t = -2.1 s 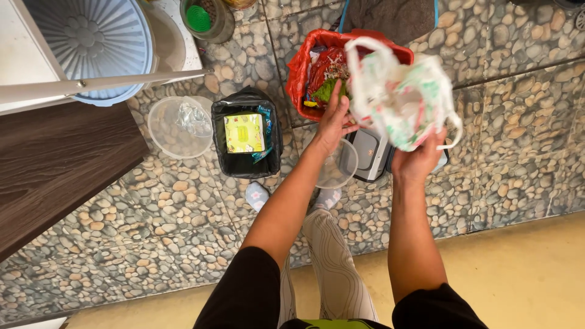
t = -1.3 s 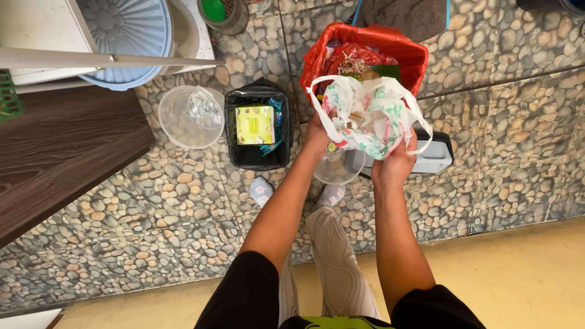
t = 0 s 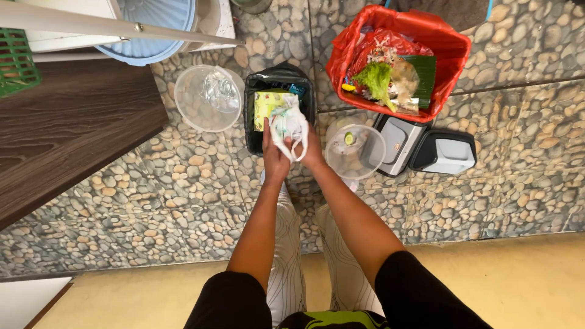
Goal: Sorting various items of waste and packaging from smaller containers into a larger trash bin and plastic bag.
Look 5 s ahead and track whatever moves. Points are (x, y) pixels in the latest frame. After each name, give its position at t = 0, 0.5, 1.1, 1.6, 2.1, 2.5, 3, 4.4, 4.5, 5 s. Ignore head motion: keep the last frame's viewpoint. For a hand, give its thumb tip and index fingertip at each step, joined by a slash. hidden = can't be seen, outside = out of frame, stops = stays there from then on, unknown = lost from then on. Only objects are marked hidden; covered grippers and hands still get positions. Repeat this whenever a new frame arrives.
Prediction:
crumpled red plastic bag: (384, 48) (384, 48) (384, 48) (384, 48) (399, 74) (395, 78) (386, 76) (377, 64) (384, 63) (374, 73)
green banana leaf: (420, 79) (420, 79) (420, 79) (417, 80) (423, 76) (432, 80) (432, 80) (438, 81) stops
lettuce leaf: (376, 82) (376, 82) (376, 82) (376, 82) (376, 82) (376, 82) (376, 82) (400, 64) (407, 65) (389, 86)
left hand: (287, 136)/(269, 118) (287, 137)/(295, 128) (293, 133)/(295, 125) (312, 122)/(313, 107) (370, 103)/(377, 88) (366, 105)/(371, 85) (366, 104)/(372, 84) (312, 119)/(280, 104) (330, 115)/(313, 94) (373, 77)/(341, 57)
right hand: (286, 137)/(293, 121) (349, 139)/(355, 119) (416, 111)/(427, 96) (424, 90)/(425, 90) (450, 86)/(451, 86) (421, 110)/(420, 108) (405, 108)/(405, 108) (374, 90)/(374, 84) (382, 95)/(382, 87) (372, 120)/(369, 116)

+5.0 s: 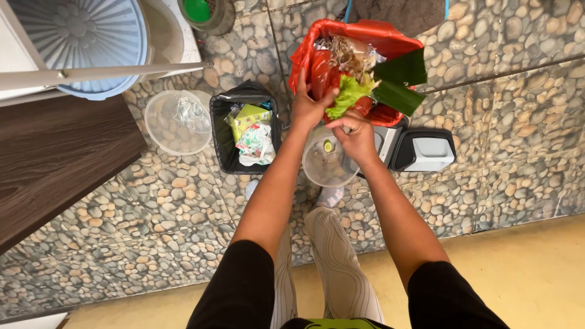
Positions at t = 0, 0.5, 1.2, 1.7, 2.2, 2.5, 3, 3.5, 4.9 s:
crumpled red plastic bag: (331, 82) (339, 87) (325, 91) (324, 95) (331, 109) (335, 121) (267, 151) (238, 140) (248, 126)
lettuce leaf: (350, 93) (382, 70) (355, 78) stops
left hand: (331, 86)/(299, 69) (325, 101)/(322, 86) (302, 94)/(301, 92) (312, 113)/(308, 98) (305, 124)/(307, 107) (305, 137)/(307, 123) (252, 167)/(252, 157) (237, 160)/(214, 137) (258, 140)/(251, 131)
right hand: (335, 128)/(330, 125) (349, 120)/(370, 77) (341, 125)/(338, 117) (367, 120)/(373, 110) (351, 127)/(357, 102) (350, 147)/(358, 117) (291, 173)/(293, 148) (270, 163)/(268, 143) (369, 128)/(374, 112)

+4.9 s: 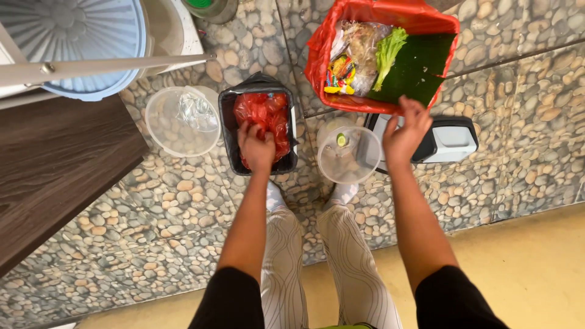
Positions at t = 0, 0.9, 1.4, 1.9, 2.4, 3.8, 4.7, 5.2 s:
crumpled red plastic bag: (262, 121) (251, 157) stops
green banana leaf: (419, 69) (334, 109) (292, 118) (259, 132) (274, 157) stops
crumpled brown paper: hidden (375, 93) (375, 93) (375, 93) (369, 90) (273, 127) (271, 118) (273, 118)
left hand: (270, 135)/(262, 126) (307, 116)/(311, 113) (296, 155)/(293, 127) (268, 155)/(277, 137) (302, 157)/(288, 133) (275, 152)/(258, 131) (271, 131)/(251, 111) (291, 142)/(262, 128)
right hand: (397, 117)/(404, 99) (359, 131)/(353, 123) (298, 160)/(294, 153) (373, 118)/(374, 108) (354, 94)/(379, 80) (285, 150)/(285, 118) (366, 84)/(367, 83) (355, 78)/(357, 79)

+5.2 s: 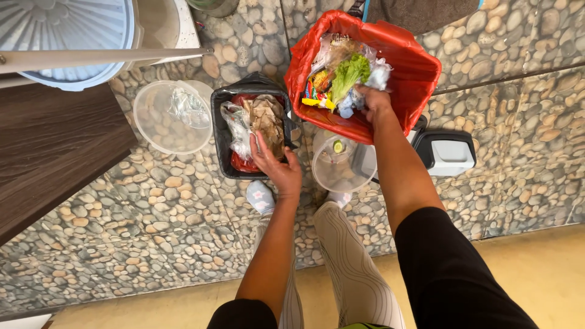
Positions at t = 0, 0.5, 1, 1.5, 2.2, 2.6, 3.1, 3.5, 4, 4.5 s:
clear plastic bag with scraps: hidden (367, 61) (370, 71) (392, 79) (263, 141) (258, 117) (253, 117) (250, 127) (246, 127) (248, 120)
crumpled white tissue: (378, 73) (379, 71) (403, 79) (441, 114) (325, 179) (261, 147) (257, 139) (304, 140) (259, 125) (235, 135)
left hand: (286, 148)/(256, 132) (306, 148)/(280, 129) (331, 135)/(328, 112) (372, 110)/(366, 88) (271, 179)/(273, 171) (252, 149)/(245, 126) (256, 131)/(250, 121) (240, 151)/(230, 139) (263, 147)/(235, 130) (246, 158)/(242, 155)
right hand: (357, 85)/(360, 86) (355, 86)/(363, 86) (383, 97)/(386, 90) (410, 120)/(417, 110) (297, 179)/(300, 170) (258, 159)/(250, 143) (260, 145)/(261, 133) (288, 165)/(289, 156) (313, 154)/(307, 143) (335, 115)/(355, 100)

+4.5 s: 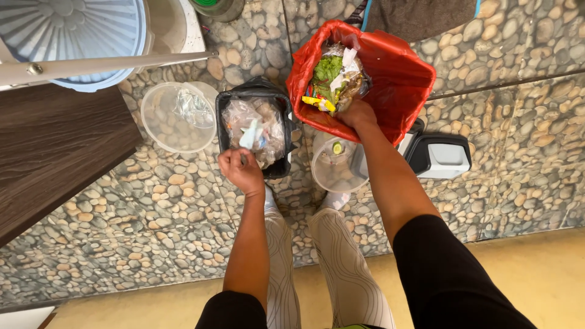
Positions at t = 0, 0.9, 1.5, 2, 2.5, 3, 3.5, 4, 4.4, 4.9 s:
crumpled pale blue tissue: (342, 111) (267, 116) (269, 112) (269, 112) (269, 112) (269, 112) hidden hidden hidden hidden
translucent whitish plastic bag: hidden hidden (350, 98) (345, 101) (384, 91) (407, 95) (273, 132) (262, 125) (263, 122) (266, 131)
yellow snack wrapper: (336, 92) (336, 92) (336, 92) (336, 92) (336, 92) (336, 92) (336, 92) (336, 92) (331, 94) (359, 96)
left hand: (248, 154)/(244, 151) (257, 149)/(246, 138) (269, 133)/(266, 121) (270, 125)/(268, 114) (271, 129)/(271, 116) (281, 152)/(281, 139) (271, 162)/(264, 137) (280, 143)/(276, 118) (278, 133)/(276, 110) (280, 138)/(280, 122)
right hand: (334, 115)/(353, 101) (278, 144)/(280, 128) (367, 97)/(366, 93) (341, 93)/(343, 90) (389, 109)/(398, 107) (411, 120)/(418, 118) (289, 154)/(296, 141) (320, 138)/(317, 128) (347, 103)/(345, 89) (381, 112)/(379, 105)

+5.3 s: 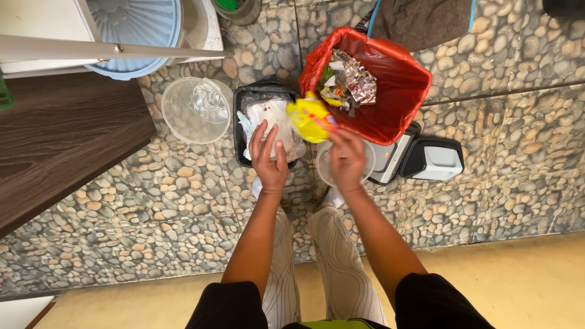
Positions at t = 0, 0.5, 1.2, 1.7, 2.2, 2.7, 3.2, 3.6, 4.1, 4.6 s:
translucent whitish plastic bag: (276, 123) (266, 120) (267, 110) (266, 109) (265, 105) (267, 105) (268, 105) (268, 110) (263, 148) (263, 148)
yellow snack wrapper: (312, 118) (280, 118) (281, 115) stops
yellow snack wrapper: (333, 99) (333, 99) (329, 97) (356, 91) (338, 89) (341, 105) (358, 116) (366, 118) (388, 130) (305, 160)
clear plastic bottle with blue cap: hidden hidden hidden hidden hidden (329, 89) (347, 97) (358, 93) (380, 110) (295, 118)
left hand: (277, 139)/(273, 125) (289, 136)/(283, 119) (290, 133)/(286, 118) (290, 133)/(287, 118) (290, 133)/(287, 117) (290, 132)/(288, 118) (290, 131)/(288, 115) (289, 131)/(287, 114) (290, 145)/(288, 135) (261, 151)/(252, 134)
right hand: (338, 144)/(333, 131) (342, 127)/(336, 117) (333, 103)/(332, 88) (355, 86)/(360, 79) (333, 65)/(334, 63) (337, 88)/(325, 75) (348, 104)/(337, 99) (355, 106)/(352, 108) (393, 119)/(401, 108) (320, 143)/(317, 133)

